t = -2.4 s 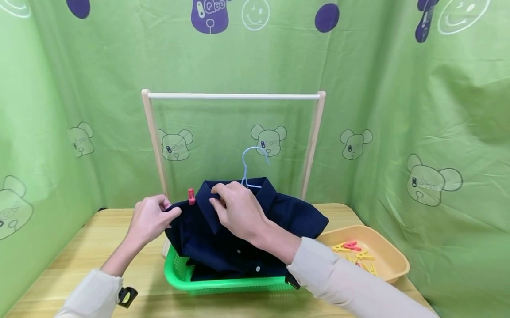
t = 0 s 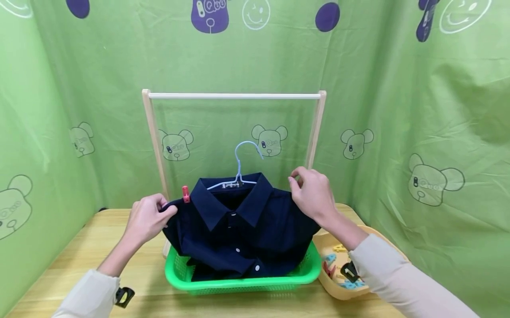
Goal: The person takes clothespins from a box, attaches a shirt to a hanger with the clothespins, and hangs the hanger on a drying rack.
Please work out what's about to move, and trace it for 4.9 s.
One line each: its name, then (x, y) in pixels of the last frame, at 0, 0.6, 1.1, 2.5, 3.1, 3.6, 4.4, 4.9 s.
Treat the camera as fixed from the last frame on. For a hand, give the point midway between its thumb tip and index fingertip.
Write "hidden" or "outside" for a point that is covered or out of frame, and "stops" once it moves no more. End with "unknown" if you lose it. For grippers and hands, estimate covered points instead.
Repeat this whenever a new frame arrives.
right hand: (301, 178) (329, 186) (343, 209) (352, 246) (353, 248) unknown

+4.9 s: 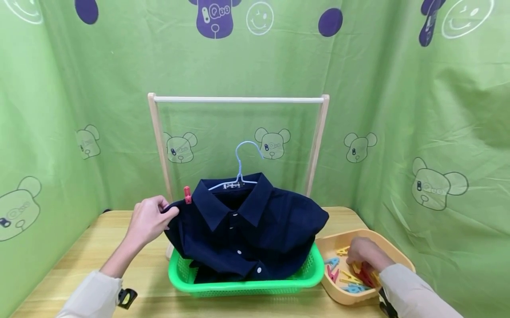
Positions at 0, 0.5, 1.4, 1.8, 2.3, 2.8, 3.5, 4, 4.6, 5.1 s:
yellow clothespin: hidden hidden (348, 255) (346, 252) (347, 241) (346, 226) (340, 208) (333, 193) (321, 181) (316, 177)
right hand: (362, 256) (362, 257) (356, 251) (353, 246) (351, 234) (351, 218) (344, 199) (337, 186) (328, 174) (326, 170)

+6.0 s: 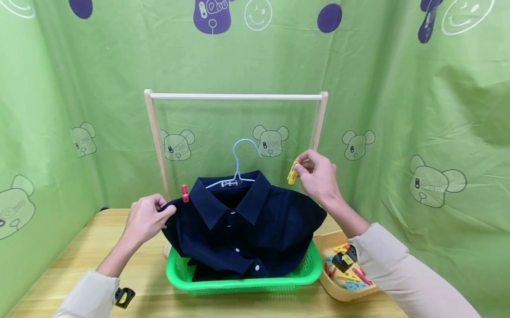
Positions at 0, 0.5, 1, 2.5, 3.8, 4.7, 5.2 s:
navy button-up shirt: (241, 228) (241, 227) (240, 227) (239, 226) (238, 223) (233, 215) (228, 208)
light blue wire hanger: (237, 172) (237, 173) (236, 173) (235, 170) (234, 167) (222, 147) (219, 133)
red clothespin: (185, 193) (185, 193) (185, 193) (182, 192) (181, 189) (168, 172) (164, 157)
yellow clothespin: (293, 173) (286, 179) (283, 180) (280, 180) (278, 178) (267, 159) (264, 145)
left hand: (183, 209) (183, 209) (183, 209) (182, 208) (179, 205) (167, 191) (162, 175)
right hand: (307, 165) (300, 171) (299, 172) (293, 172) (296, 168) (319, 171) (324, 174)

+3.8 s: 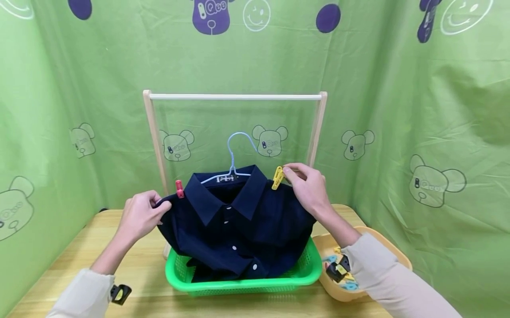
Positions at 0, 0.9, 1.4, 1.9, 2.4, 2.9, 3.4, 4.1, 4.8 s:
navy button-up shirt: (237, 223) (232, 215) (226, 208) (223, 197) (226, 192) (234, 193) (239, 198) (239, 205) (236, 205)
light blue wire hanger: (233, 167) (221, 147) (218, 133) (221, 113) (227, 99) (237, 103) (242, 110) (249, 123) (248, 123)
red clothespin: (179, 189) (167, 172) (163, 156) (165, 136) (174, 122) (187, 126) (195, 134) (204, 144) (205, 147)
yellow clothespin: (277, 178) (266, 159) (263, 145) (265, 128) (271, 116) (277, 119) (282, 124) (281, 135) (280, 136)
left hand: (178, 205) (166, 191) (161, 175) (163, 156) (172, 144) (183, 148) (193, 154) (198, 163) (201, 165)
right hand: (295, 168) (318, 171) (323, 174) (324, 177) (323, 178) (322, 179) (321, 182) (322, 186) (320, 188)

